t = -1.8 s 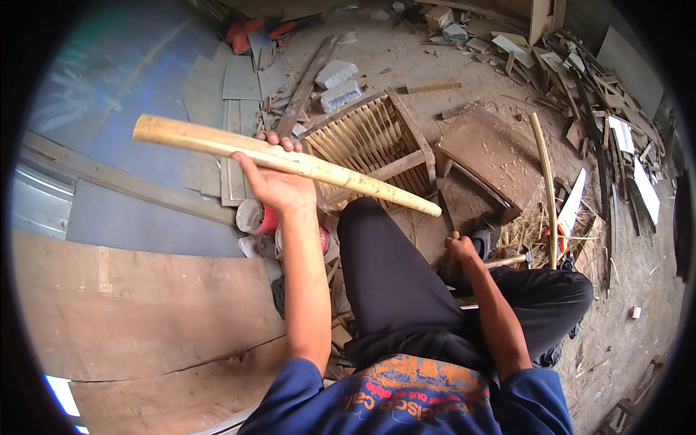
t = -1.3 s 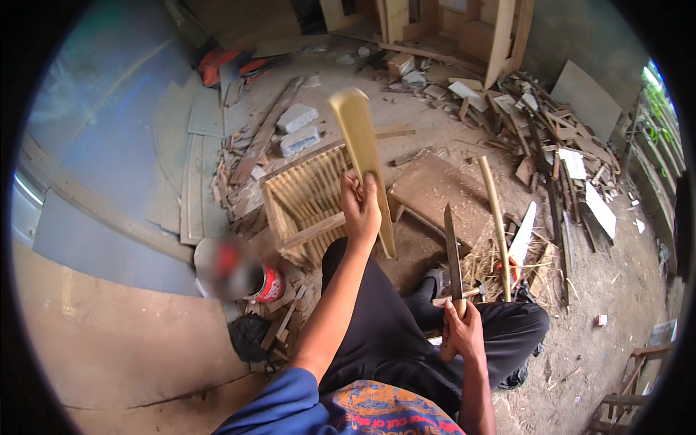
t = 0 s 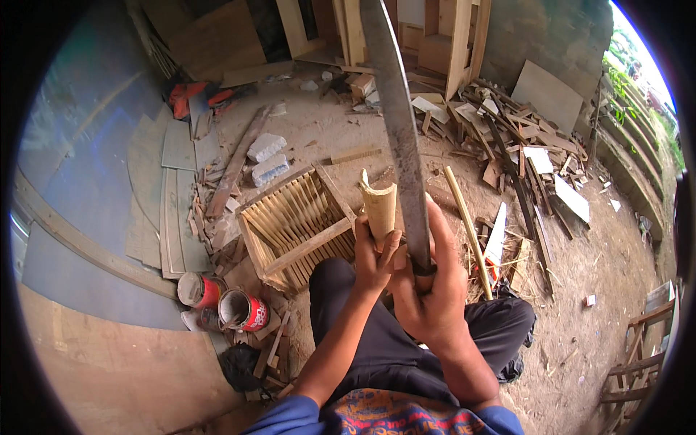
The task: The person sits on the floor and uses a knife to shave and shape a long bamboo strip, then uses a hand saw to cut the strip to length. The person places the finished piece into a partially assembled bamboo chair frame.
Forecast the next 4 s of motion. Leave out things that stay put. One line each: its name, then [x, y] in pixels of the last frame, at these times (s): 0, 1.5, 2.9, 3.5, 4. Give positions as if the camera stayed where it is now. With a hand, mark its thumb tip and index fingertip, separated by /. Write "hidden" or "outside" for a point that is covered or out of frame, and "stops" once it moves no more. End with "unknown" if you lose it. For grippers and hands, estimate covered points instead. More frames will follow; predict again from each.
long machete-style knife: [402, 141] [384, 167] [369, 175] [378, 171] [400, 162]
wide half-round bamboo piece: [382, 217] [384, 246] [376, 251] [379, 245] [395, 229]
left hand: [393, 230]/[382, 218] [364, 262]/[391, 225] [389, 266]/[397, 258] [404, 253]/[400, 246] [421, 234]/[416, 231]
right hand: [405, 263]/[429, 203] [411, 283]/[416, 216] [405, 307]/[422, 231] [402, 283]/[421, 224] [425, 274]/[438, 226]

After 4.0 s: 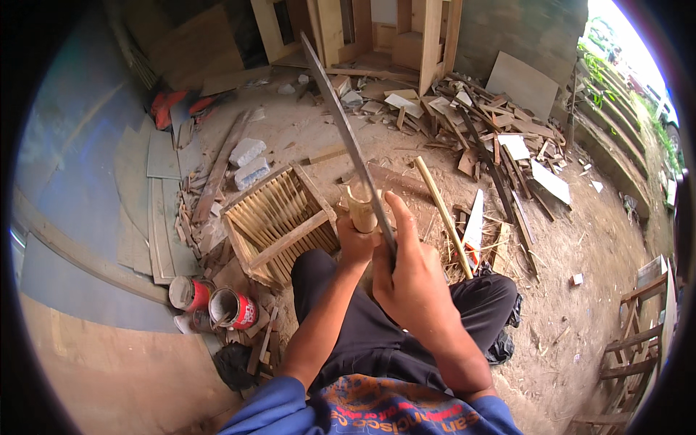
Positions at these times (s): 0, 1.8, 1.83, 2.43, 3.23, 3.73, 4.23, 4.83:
long machete-style knife: [351, 147] [375, 167] [376, 167] [381, 223] [407, 102] [413, 94] [417, 99] [429, 53]
wide half-round bamboo piece: [362, 213] [369, 213] [370, 212] [383, 208] [403, 120] [406, 107] [410, 102] [417, 68]
left hand: [386, 216]/[382, 214] [405, 77]/[400, 62] [403, 87]/[401, 76] [369, 175]/[360, 179] [367, 55]/[358, 74] [368, 46]/[357, 63] [377, 63]/[369, 79] [371, 12]/[356, 28]
right hand: [384, 245]/[390, 200] [396, 232]/[403, 234] [395, 235]/[401, 238] [392, 248]/[421, 248] [430, 120]/[464, 118] [457, 123]/[470, 110] [461, 129]/[464, 119] [478, 91]/[482, 87]

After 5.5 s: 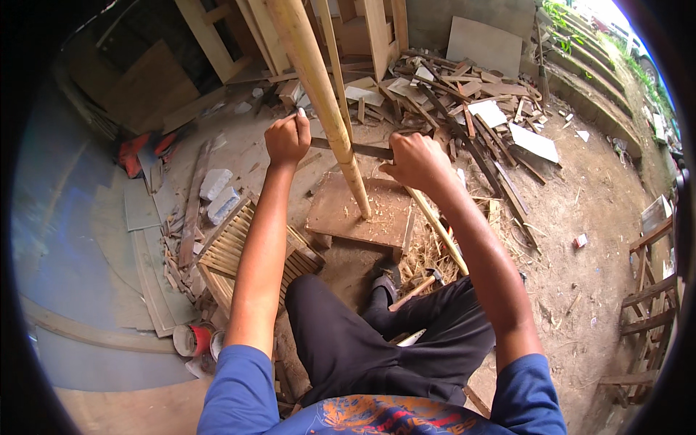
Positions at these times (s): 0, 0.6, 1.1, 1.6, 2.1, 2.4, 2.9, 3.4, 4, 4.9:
long machete-style knife: [359, 149] [359, 160] [347, 180] [354, 191] [367, 199] [367, 204] [365, 212] [376, 227] [377, 241] [388, 227]
wide half-round bamboo piece: [324, 103] [327, 111] [301, 114] [316, 114] [340, 128] [335, 126] [321, 136] [329, 134] [322, 136] [307, 124]
thin pale bamboo strip: [336, 71] [338, 86] [326, 110] [342, 128] [372, 128] [369, 129] [345, 144] [415, 134] [379, 148] [379, 148]
left hand: [304, 111]/[304, 125] [316, 136]/[313, 148] [275, 88]/[307, 105] [287, 81]/[323, 102] [310, 68]/[332, 94] [310, 66]/[327, 95] [278, 80]/[299, 106] [287, 72]/[310, 101] [279, 77]/[303, 104] [318, 112]/[322, 105]
right hand: [391, 168]/[405, 163] [397, 173]/[397, 173] [357, 204]/[369, 203] [356, 219]/[366, 219] [367, 238]/[374, 245] [363, 236]/[367, 237] [370, 253]/[376, 252] [372, 264]/[382, 273] [375, 276]/[383, 283] [384, 270]/[390, 275]

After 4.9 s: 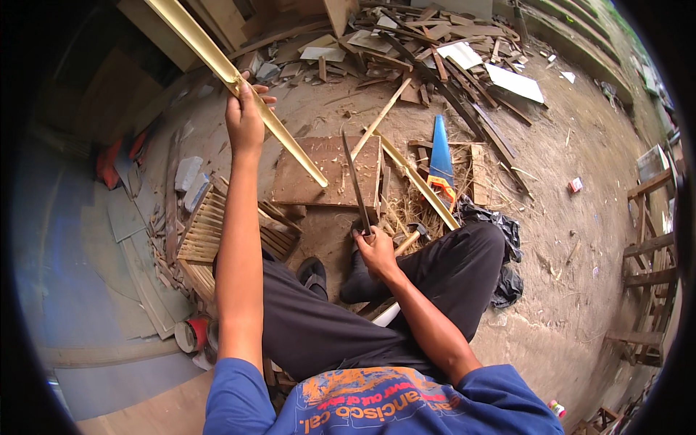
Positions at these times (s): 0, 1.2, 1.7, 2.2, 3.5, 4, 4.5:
long machete-style knife: [356, 187] [463, 184] [404, 167] [379, 179] [174, 172] [165, 171] [177, 169]
wide half-round bamboo piece: [248, 96] [439, 157] [435, 160] stops
thin pale bamboo strip: [381, 117] [377, 112] [237, 96] [148, 154] [180, 175] [174, 173] [173, 174]
left hand: [246, 82]/[253, 73] [342, 148]/[338, 144] [147, 78]/[138, 80] [83, 58]/[82, 64] [42, 196]/[74, 184] [33, 199]/[73, 182] [33, 195]/[75, 185]
right hand: [357, 234]/[365, 239] [438, 208]/[436, 218] [396, 205]/[401, 212] [379, 228]/[385, 226] [220, 234]/[248, 232] [219, 229]/[246, 227] [228, 226]/[256, 225]

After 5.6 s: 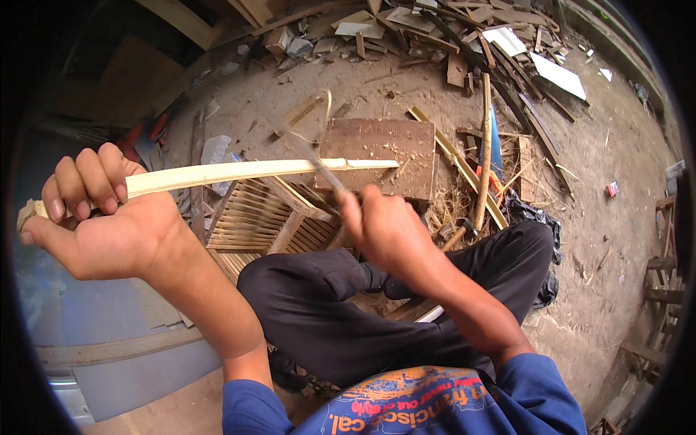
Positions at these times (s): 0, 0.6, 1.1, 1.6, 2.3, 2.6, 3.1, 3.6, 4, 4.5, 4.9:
long machete-style knife: [315, 161] [326, 156] [327, 155] [348, 163] [306, 166] [339, 169] [348, 168] [348, 153] [318, 159] [335, 163] [319, 152]
thin pale bamboo strip: [228, 172] [231, 165] [237, 163] [242, 162] [245, 165] [241, 161] [245, 166] [251, 156] [249, 161] [256, 149] [264, 152]
left hand: [27, 218]/[68, 217] [33, 202]/[74, 206] unknown
right hand: [338, 207]/[367, 216] [352, 205]/[376, 212] [358, 203]/[380, 212] [369, 207]/[387, 219] [361, 213]/[382, 222] [355, 200]/[377, 212] [366, 203]/[384, 217] [376, 196]/[391, 212] [352, 205]/[370, 219] [349, 195]/[365, 209] [357, 196]/[372, 211]

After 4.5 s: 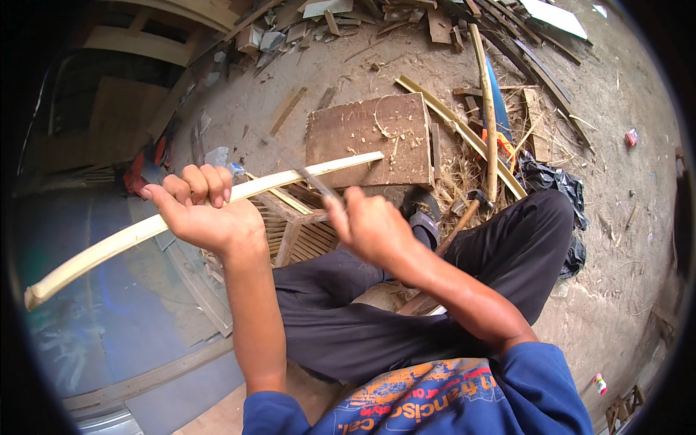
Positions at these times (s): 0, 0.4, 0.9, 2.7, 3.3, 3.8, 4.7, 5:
long machete-style knife: [307, 176] [287, 169] [310, 169] [293, 163] [292, 164] [315, 161] [360, 162] [387, 174]
thin pale bamboo strip: [207, 203] [213, 206] [219, 199] [196, 172] [202, 193] [203, 188] [203, 180] [201, 175]
left hand: [140, 192]/[185, 210] [143, 190]/[189, 212] [142, 181]/[189, 206] [154, 156]/[182, 174] [163, 176]/[184, 200] [164, 172]/[183, 195] [160, 165]/[181, 186] [125, 192]/[179, 180]
right hand: [327, 208]/[352, 216] [337, 206]/[360, 216] [352, 205]/[376, 215] [343, 218]/[362, 231] [335, 211]/[358, 222] [347, 201]/[371, 214] [395, 202]/[411, 217] [404, 206]/[417, 222]

